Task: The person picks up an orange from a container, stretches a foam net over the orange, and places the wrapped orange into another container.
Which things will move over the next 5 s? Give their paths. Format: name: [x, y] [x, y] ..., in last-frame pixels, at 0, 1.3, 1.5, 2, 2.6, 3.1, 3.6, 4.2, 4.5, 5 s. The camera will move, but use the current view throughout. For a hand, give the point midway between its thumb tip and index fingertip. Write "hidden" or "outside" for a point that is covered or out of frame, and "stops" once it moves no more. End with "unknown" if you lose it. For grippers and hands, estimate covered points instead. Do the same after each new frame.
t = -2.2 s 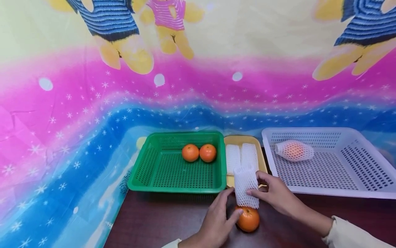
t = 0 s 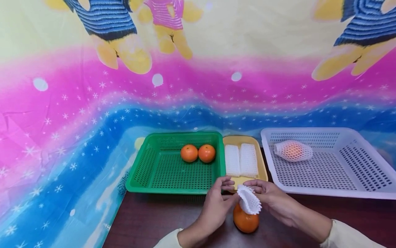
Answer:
orange: [246, 219] [246, 219] [246, 219] [246, 219] [246, 219] [246, 219] [246, 219] [248, 217] [247, 215] [249, 211]
white foam net: [249, 199] [250, 195] [246, 187] [252, 184] [248, 211] [247, 215] [247, 217] [247, 219] [246, 216] [248, 213]
left hand: [240, 186] [236, 181] [233, 176] [233, 176] [231, 200] [232, 205] [232, 207] [234, 206] [231, 202] [234, 200]
right hand: [247, 191] [258, 190] [262, 181] [279, 174] [267, 196] [262, 197] [255, 205] [254, 207] [255, 204] [257, 202]

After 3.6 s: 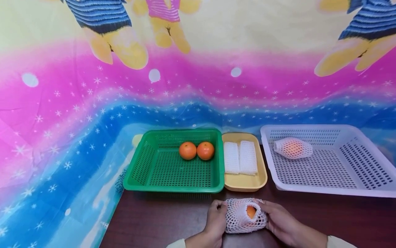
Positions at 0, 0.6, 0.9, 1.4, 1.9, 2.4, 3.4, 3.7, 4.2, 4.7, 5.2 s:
orange: [247, 216] [247, 216] [246, 214] [248, 210] [246, 209] [246, 208] [250, 205] [249, 200] [248, 198] [253, 197] [283, 163]
white foam net: [246, 216] [246, 217] [245, 214] [247, 212] [245, 211] [246, 210] [250, 207] [248, 204] [248, 200] [253, 200] [282, 164]
left hand: [231, 205] [233, 204] [230, 200] [233, 199] [232, 196] [234, 196] [250, 199] [246, 196] [243, 191] [248, 191] [269, 191]

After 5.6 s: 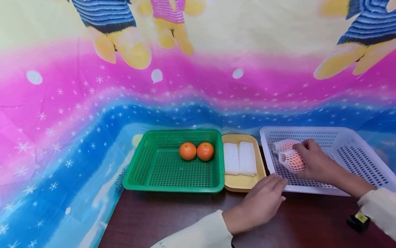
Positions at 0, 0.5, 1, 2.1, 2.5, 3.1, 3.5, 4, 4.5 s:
orange: [295, 161] [294, 165] [294, 170] [294, 171] [294, 170] [299, 171] stops
white foam net: [293, 161] [292, 165] [293, 170] [293, 171] [292, 170] [300, 171] stops
left hand: [289, 190] [289, 187] [288, 189] [289, 192] [294, 189] [226, 187] [182, 187] [156, 187] [155, 186]
right hand: [296, 162] [296, 167] [294, 172] [296, 170] [296, 170] [280, 162] [238, 158] [206, 146] [202, 149]

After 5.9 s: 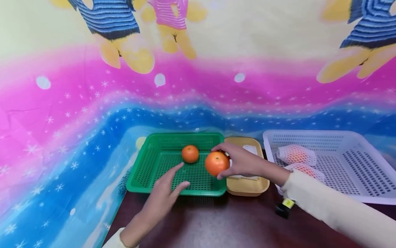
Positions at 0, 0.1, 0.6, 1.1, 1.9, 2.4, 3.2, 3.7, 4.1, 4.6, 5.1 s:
orange: [217, 164] [225, 170] [253, 204] [253, 221] [249, 228] stops
white foam net: [233, 161] [233, 161] [233, 161] [233, 161] [233, 161] [233, 161] [233, 161] [231, 158] [232, 154] [246, 145] [254, 152]
left hand: [189, 173] [202, 175] [253, 203] [253, 220] [251, 227] stops
right hand: [216, 166] [223, 171] [255, 209] [255, 224] [251, 230] [244, 190] [237, 157] [235, 159] [236, 157] [248, 147] [251, 153]

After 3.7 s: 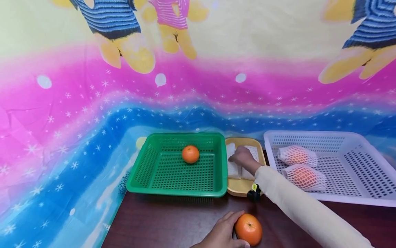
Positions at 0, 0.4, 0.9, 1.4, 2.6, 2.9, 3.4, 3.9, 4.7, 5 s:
white foam net: [232, 160] [232, 156] [246, 148] [249, 154] [252, 189] [242, 196] [237, 209] [244, 210] [254, 195] [259, 215]
left hand: [251, 229] [251, 229] [251, 228] [250, 228] [235, 193] [235, 191] [239, 196] [243, 198] [235, 186] [242, 208]
right hand: [235, 160] [237, 157] [249, 147] [252, 153] [252, 190] [250, 200] [246, 193] [247, 204] [274, 183] [282, 195]

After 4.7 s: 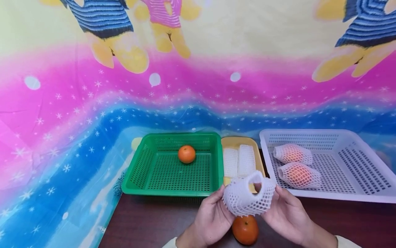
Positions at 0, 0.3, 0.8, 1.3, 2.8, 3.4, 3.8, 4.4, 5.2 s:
orange: [246, 229] [246, 229] [246, 229] [246, 229] [247, 214] [249, 214] [251, 214] [247, 207] [249, 203]
white foam net: [249, 195] [254, 215] [249, 217] [245, 224] [246, 215] [247, 215] [250, 217] [247, 210] [250, 207]
left hand: [231, 186] [238, 208] [231, 201] [229, 211] [234, 202] [237, 202] [237, 202] [250, 206] [245, 196]
right hand: [269, 182] [277, 194] [269, 205] [258, 210] [252, 200] stops

